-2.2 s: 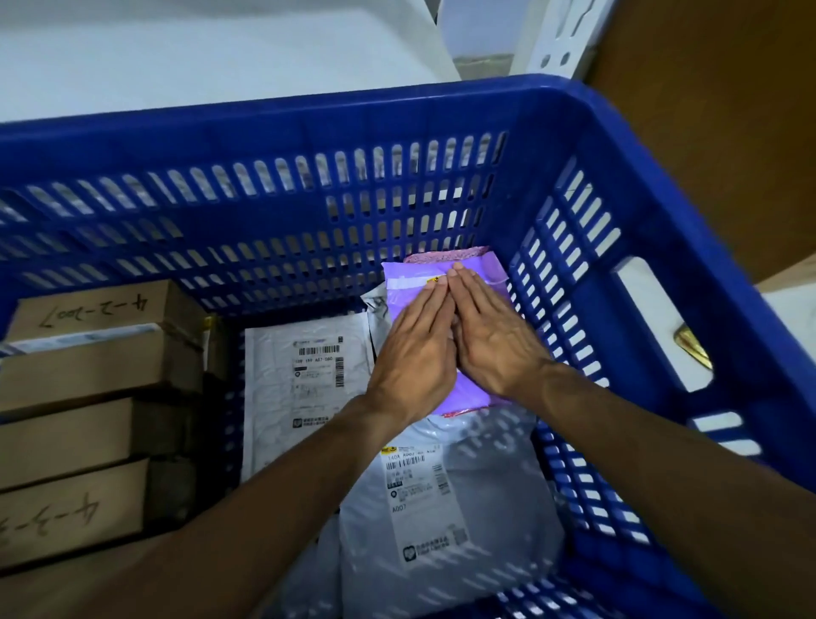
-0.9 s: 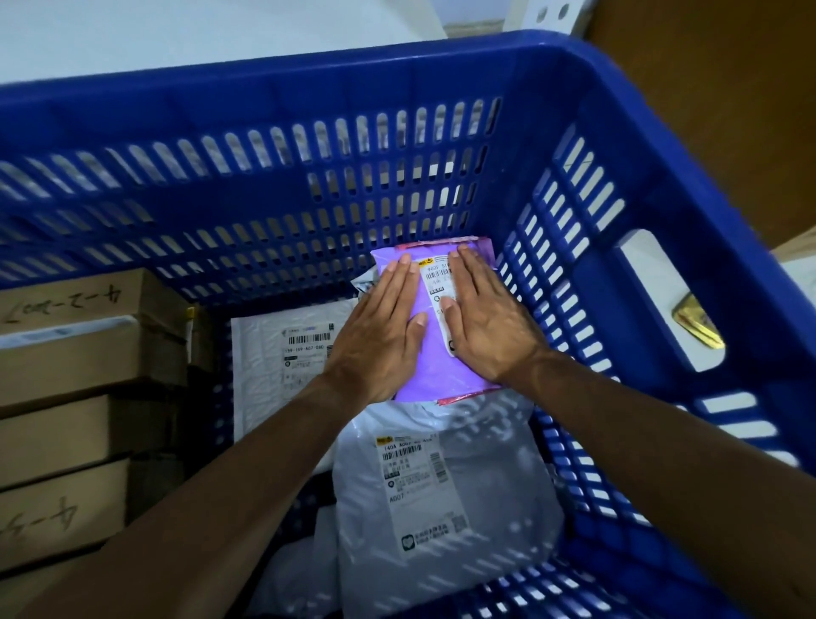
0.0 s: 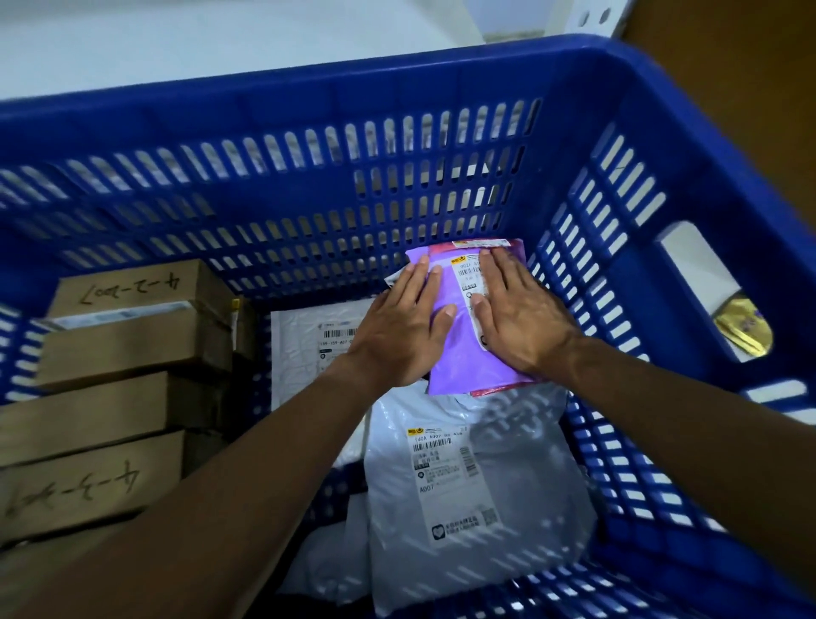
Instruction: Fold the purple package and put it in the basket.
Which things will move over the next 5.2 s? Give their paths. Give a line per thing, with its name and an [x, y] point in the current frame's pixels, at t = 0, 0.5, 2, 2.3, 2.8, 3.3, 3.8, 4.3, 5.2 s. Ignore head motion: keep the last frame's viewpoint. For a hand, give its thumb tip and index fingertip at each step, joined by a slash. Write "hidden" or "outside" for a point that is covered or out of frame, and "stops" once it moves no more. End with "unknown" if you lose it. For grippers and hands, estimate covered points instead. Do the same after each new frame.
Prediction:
left hand: [449, 309]/[429, 275] [444, 293]/[430, 260] unknown
right hand: [478, 294]/[490, 251] [458, 303]/[489, 250] unknown

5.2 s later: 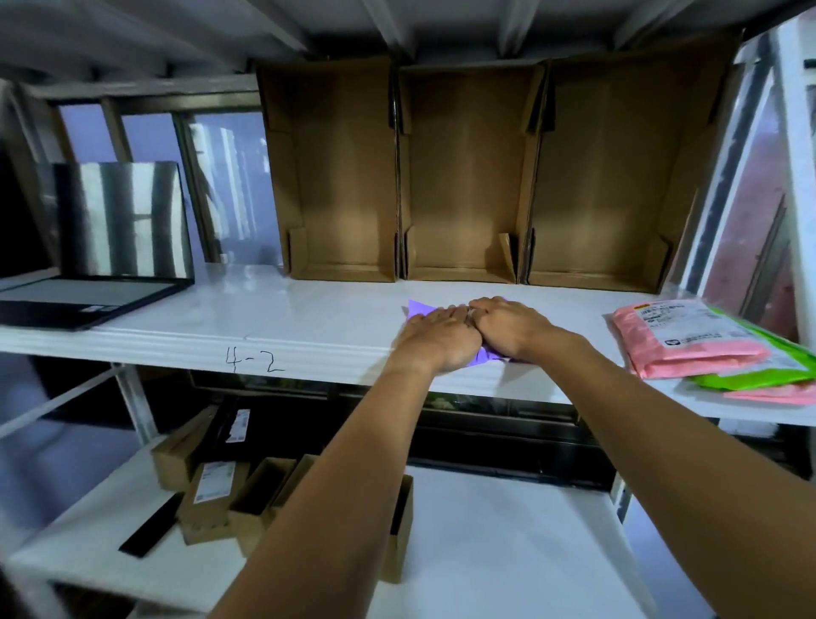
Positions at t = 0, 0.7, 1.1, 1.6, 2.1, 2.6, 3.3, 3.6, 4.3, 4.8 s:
left hand: [472, 326]/[468, 303] [473, 320]/[467, 306] [472, 323]/[469, 306] [466, 316]/[428, 307] [467, 316]/[459, 306] [480, 318]/[480, 303] [461, 323]/[444, 308] [448, 320]/[432, 307] [475, 325]/[471, 308] [468, 328]/[464, 312]
right hand: [474, 313]/[471, 313] [480, 309]/[464, 309] [475, 317]/[467, 320] [480, 312]/[476, 312] [485, 308]/[485, 318] [485, 306]/[473, 320] [493, 302]/[487, 299] [491, 299]/[494, 303] [484, 324]/[473, 309] [484, 313]/[473, 307]

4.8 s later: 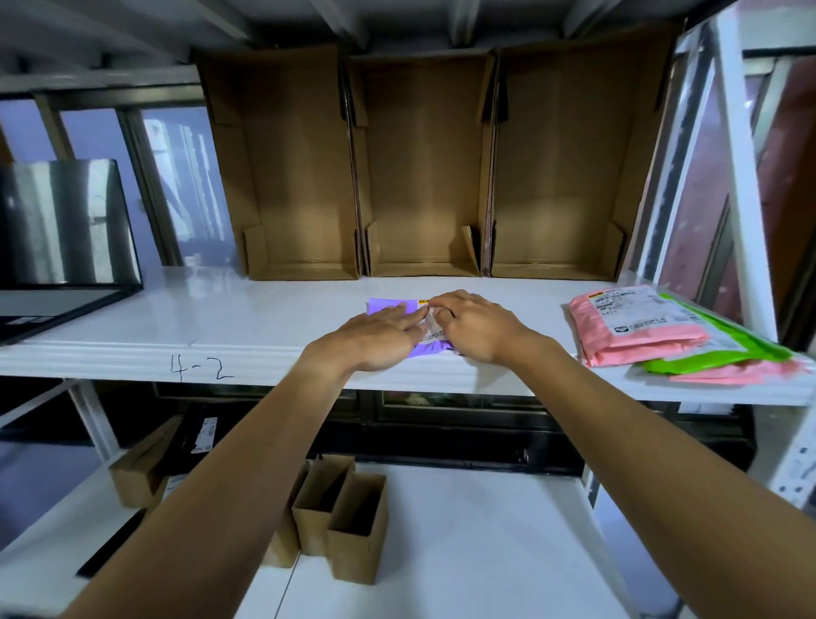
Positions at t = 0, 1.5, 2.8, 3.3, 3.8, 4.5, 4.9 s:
purple package with white label: [421, 327] [430, 326] [421, 329] [420, 344] [438, 383] [472, 568] outside
left hand: [425, 323]/[423, 307] [406, 309]/[381, 296] [387, 314]/[383, 329] [381, 315]/[376, 348] [399, 334]/[411, 341] [435, 503]/[452, 513] [468, 613]/[477, 609]
right hand: [441, 307]/[431, 301] [460, 276]/[474, 280] [446, 307]/[461, 307] [453, 327]/[467, 315] [490, 394]/[518, 343] [520, 593]/[511, 601] outside

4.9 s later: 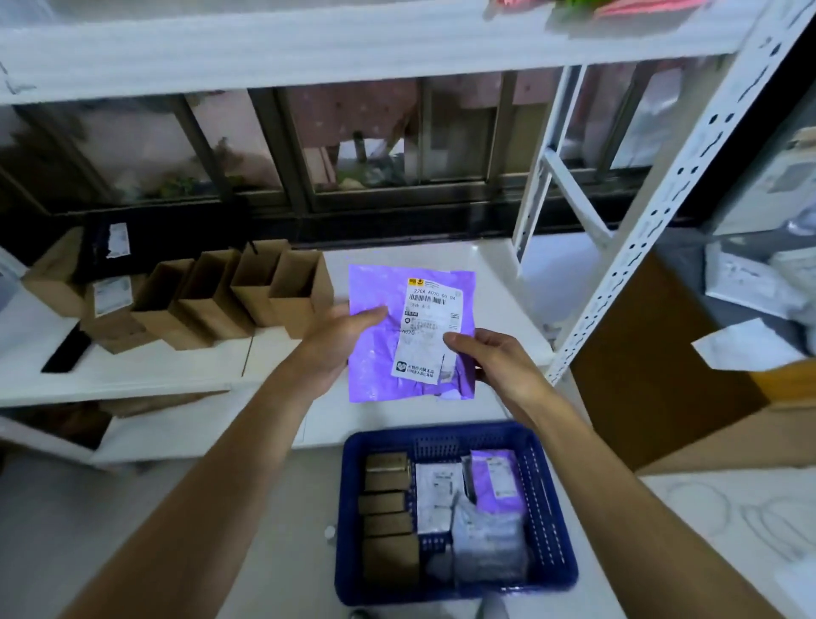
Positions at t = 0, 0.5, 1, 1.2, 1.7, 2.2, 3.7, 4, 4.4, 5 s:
purple package with white label: [411, 333] [432, 401] [466, 433] [473, 453] [484, 472] [480, 478] [491, 483] stops
left hand: [386, 312]/[396, 311] [404, 392]/[414, 386] [439, 435]/[442, 430] [452, 448]/[453, 446] [460, 464]/[467, 459] [462, 466]/[466, 466] [481, 477]/[477, 467] [484, 474]/[481, 458] [493, 478]/[496, 460] [497, 485]/[494, 460]
right hand: [447, 339]/[444, 349] [459, 405]/[461, 418] [488, 436]/[496, 445] [494, 455]/[490, 458] [502, 471]/[499, 473] [497, 478]/[494, 478] [511, 484]/[514, 469] [497, 476]/[502, 459] [504, 475]/[504, 457] [499, 469]/[502, 453]

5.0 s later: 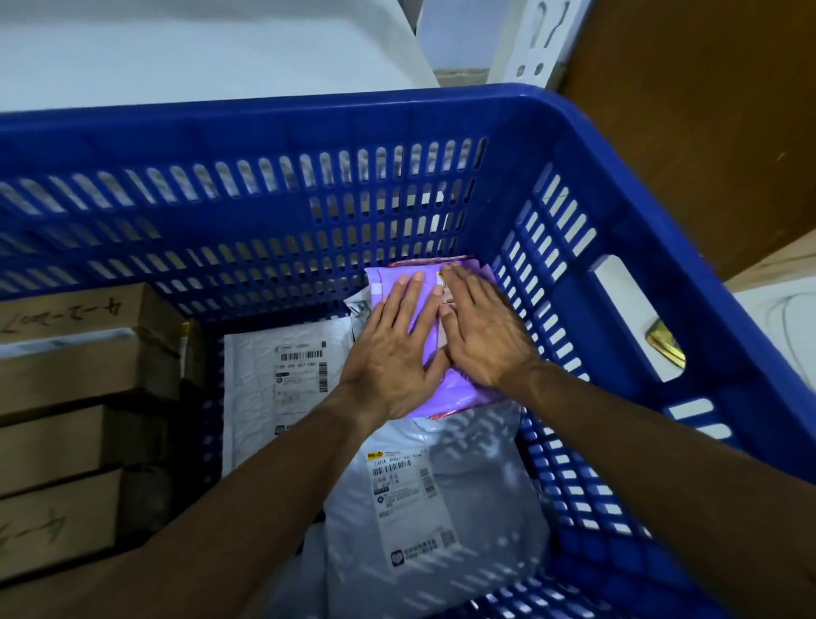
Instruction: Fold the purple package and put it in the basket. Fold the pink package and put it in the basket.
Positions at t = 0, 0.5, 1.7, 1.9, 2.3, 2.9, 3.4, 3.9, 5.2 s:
purple package with white label: [436, 341] [433, 340] [434, 342] [434, 343] [436, 342] [454, 311] [454, 311] [454, 311] hidden
left hand: [445, 344]/[431, 286] [442, 346]/[425, 286] [412, 350]/[395, 300] [394, 340]/[388, 287] [339, 314]/[348, 307] outside unknown
right hand: [445, 303]/[450, 267] [443, 304]/[449, 268] [441, 306]/[452, 277] [437, 310]/[449, 286] [390, 312]/[406, 276] outside unknown

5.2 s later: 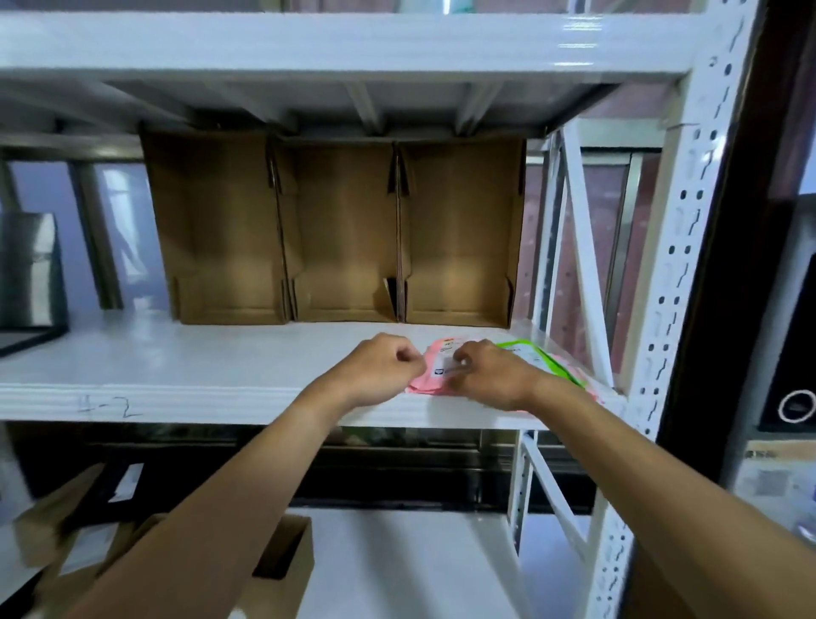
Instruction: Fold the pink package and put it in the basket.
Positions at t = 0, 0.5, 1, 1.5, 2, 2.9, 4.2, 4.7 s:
pink package with white label: [445, 366] [352, 378] [355, 371] [349, 372] [358, 372] [350, 368] stops
left hand: [424, 360]/[427, 371] [355, 351]/[357, 346] [362, 359]/[358, 362] [339, 348]/[349, 355] [336, 351]/[343, 354] [345, 347]/[354, 341] [344, 347]/[350, 335] [335, 361]/[342, 340]
right hand: [437, 382]/[452, 359] [361, 394]/[352, 367] [347, 347]/[360, 363] [347, 349]/[347, 341] [350, 353]/[349, 343] [360, 361]/[360, 359] [349, 356]/[358, 347] [349, 354]/[360, 345]

